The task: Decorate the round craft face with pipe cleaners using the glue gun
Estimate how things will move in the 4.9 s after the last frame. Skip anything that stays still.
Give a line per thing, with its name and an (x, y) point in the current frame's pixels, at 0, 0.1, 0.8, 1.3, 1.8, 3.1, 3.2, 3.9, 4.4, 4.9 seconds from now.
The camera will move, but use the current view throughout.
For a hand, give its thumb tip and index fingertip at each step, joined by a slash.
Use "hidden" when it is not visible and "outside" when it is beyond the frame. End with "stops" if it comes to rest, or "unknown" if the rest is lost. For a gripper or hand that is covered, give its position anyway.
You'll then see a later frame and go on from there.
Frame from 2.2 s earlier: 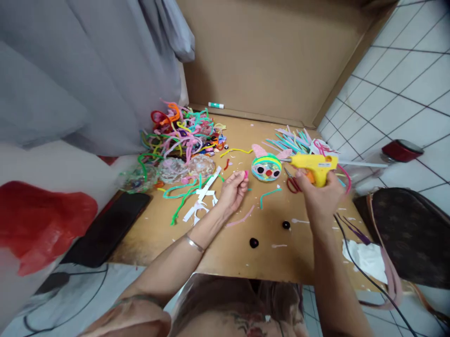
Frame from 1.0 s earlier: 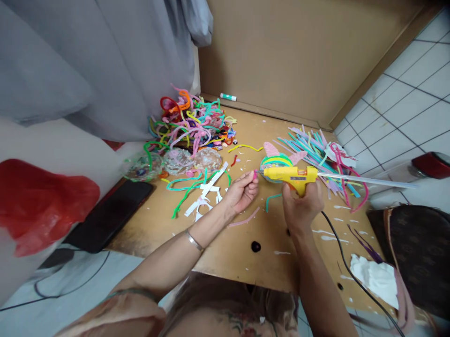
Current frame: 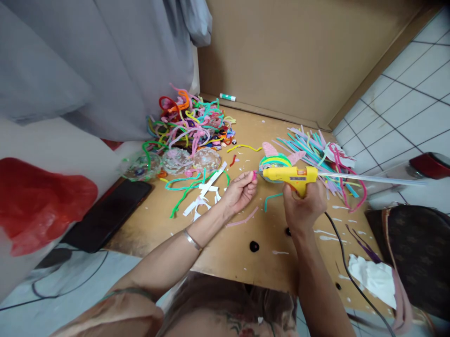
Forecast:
right hand: (289, 184)/(296, 188) (290, 184)/(296, 190) (292, 185)/(297, 188) (293, 186)/(298, 190) (294, 186)/(299, 188) (296, 187)/(301, 194) (296, 187)/(302, 193) stops

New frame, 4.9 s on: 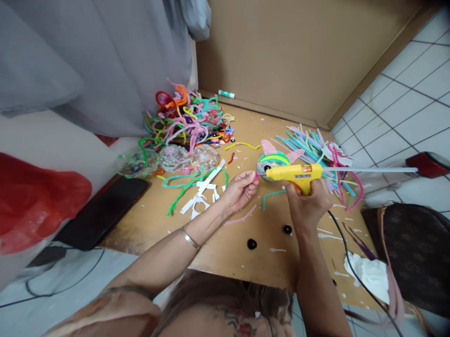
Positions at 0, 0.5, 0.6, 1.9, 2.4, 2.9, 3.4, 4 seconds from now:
yellow hot glue gun: (297, 174) (297, 174) (301, 174) (320, 210) stops
small pink pipe cleaner coil: (256, 176) (256, 176) (256, 175) (257, 179) (261, 181) stops
left hand: (259, 172)/(253, 179) (260, 173)/(252, 180) (259, 172)/(252, 179) (261, 176)/(256, 182) (264, 180)/(257, 186) (265, 179)/(257, 186) (264, 179)/(257, 184) (265, 180)/(260, 187)
right hand: (294, 184)/(304, 192) (294, 184)/(306, 192) (296, 184)/(308, 191) (272, 179)/(266, 178) (269, 184)/(261, 183) (267, 184)/(259, 185) (261, 186)/(260, 185) (263, 183)/(265, 186)

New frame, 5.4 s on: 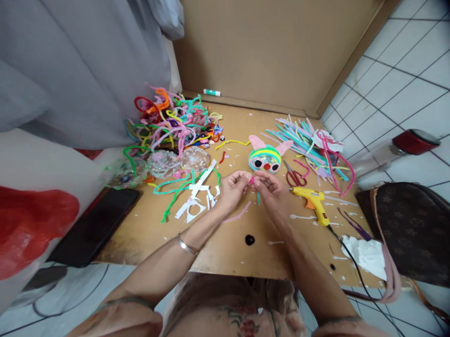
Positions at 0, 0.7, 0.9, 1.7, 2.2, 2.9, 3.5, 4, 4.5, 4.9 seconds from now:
left hand: (253, 173)/(250, 183) (252, 172)/(247, 182) (253, 173)/(249, 183) (253, 173)/(249, 183) (255, 175)/(251, 184) (257, 177)/(252, 185) (257, 177)/(251, 185) (258, 179)/(253, 186) stops
right hand: (254, 180)/(254, 174) (253, 182)/(249, 180) (255, 180)/(252, 176) (261, 177)/(262, 184) (260, 180)/(261, 182) (257, 181)/(259, 184) stops

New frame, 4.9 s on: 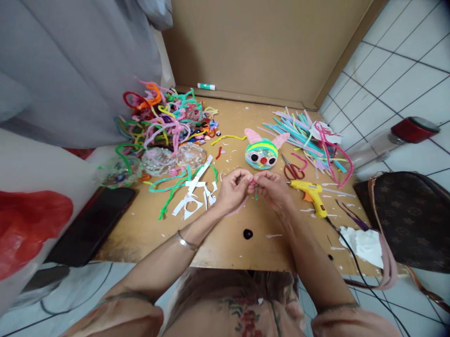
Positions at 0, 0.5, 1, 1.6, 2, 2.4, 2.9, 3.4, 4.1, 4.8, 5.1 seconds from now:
left hand: (256, 175)/(250, 182) (255, 174)/(249, 181) (250, 170)/(247, 178) (252, 171)/(246, 180) (253, 171)/(248, 182) (246, 166)/(250, 173) (252, 171)/(249, 179) (250, 169)/(247, 178) (253, 170)/(251, 178) (254, 170)/(249, 179) (251, 168)/(245, 179)
right hand: (250, 178)/(254, 180) (252, 176)/(254, 179) (249, 175)/(250, 176) (244, 178)/(250, 179) (248, 177)/(253, 180) (250, 174)/(255, 177) (251, 174)/(253, 177) (253, 173)/(251, 175) (254, 173)/(254, 176) (252, 175)/(250, 176) (257, 172)/(258, 178)

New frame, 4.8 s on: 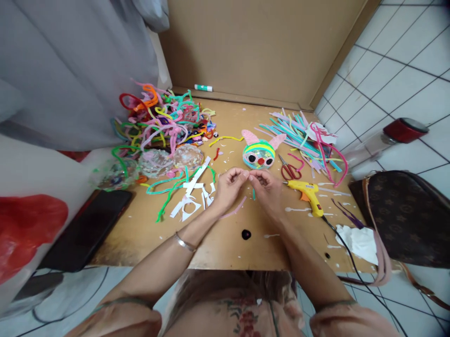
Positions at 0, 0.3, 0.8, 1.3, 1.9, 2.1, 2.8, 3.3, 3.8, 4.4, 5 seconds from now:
small pink pipe cleaner coil: (249, 175) (245, 175) hidden hidden hidden hidden hidden (236, 180) stops
hot pink pipe cleaner: (299, 159) (299, 159) (299, 159) (299, 159) (296, 159) (297, 159) (286, 172) (256, 185) (241, 169) (244, 162) (248, 163)
left hand: (251, 171)/(247, 180) (248, 169)/(243, 180) (248, 169)/(241, 179) (249, 171)/(243, 180) (243, 168)/(241, 177) (241, 171)/(241, 178) (237, 170)/(238, 176) (230, 164)/(234, 161) (232, 158)/(231, 172) (222, 153)/(222, 171) (234, 161)/(236, 159)
right hand: (250, 175)/(248, 177) (255, 173)/(256, 179) (247, 188)/(249, 189) (267, 172)/(262, 172) (301, 172)/(298, 168) (304, 172)/(300, 169) (294, 144)/(297, 146) (246, 173)/(250, 176) (243, 174)/(246, 179) (262, 159)/(268, 164) (257, 168)/(254, 169)

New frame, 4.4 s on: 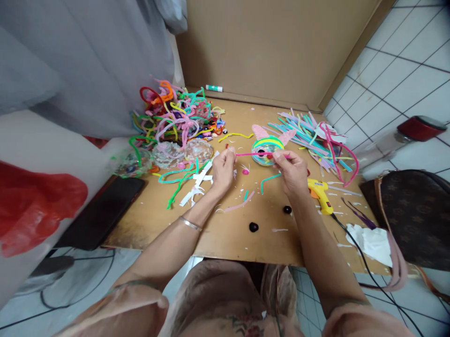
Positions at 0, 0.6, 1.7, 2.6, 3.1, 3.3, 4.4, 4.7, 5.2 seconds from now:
hot pink pipe cleaner: (255, 154) (259, 155) (253, 164) (259, 162) (263, 165) (265, 166) (255, 165) (258, 166) (261, 170)
left hand: (233, 145)/(232, 163) (245, 152)/(246, 152) (242, 150)/(240, 166) (246, 160)/(246, 167) (258, 164)/(255, 170) (263, 170)/(258, 175) (256, 163)/(254, 168) (260, 163)/(253, 170) (260, 172)/(258, 173)
right hand: (273, 151)/(277, 158) (267, 160)/(264, 161) (259, 166)/(259, 173) (264, 163)/(261, 169) (272, 161)/(267, 164) (273, 161)/(267, 164) (254, 166)/(253, 167) (258, 165)/(255, 166) (263, 167)/(257, 170)

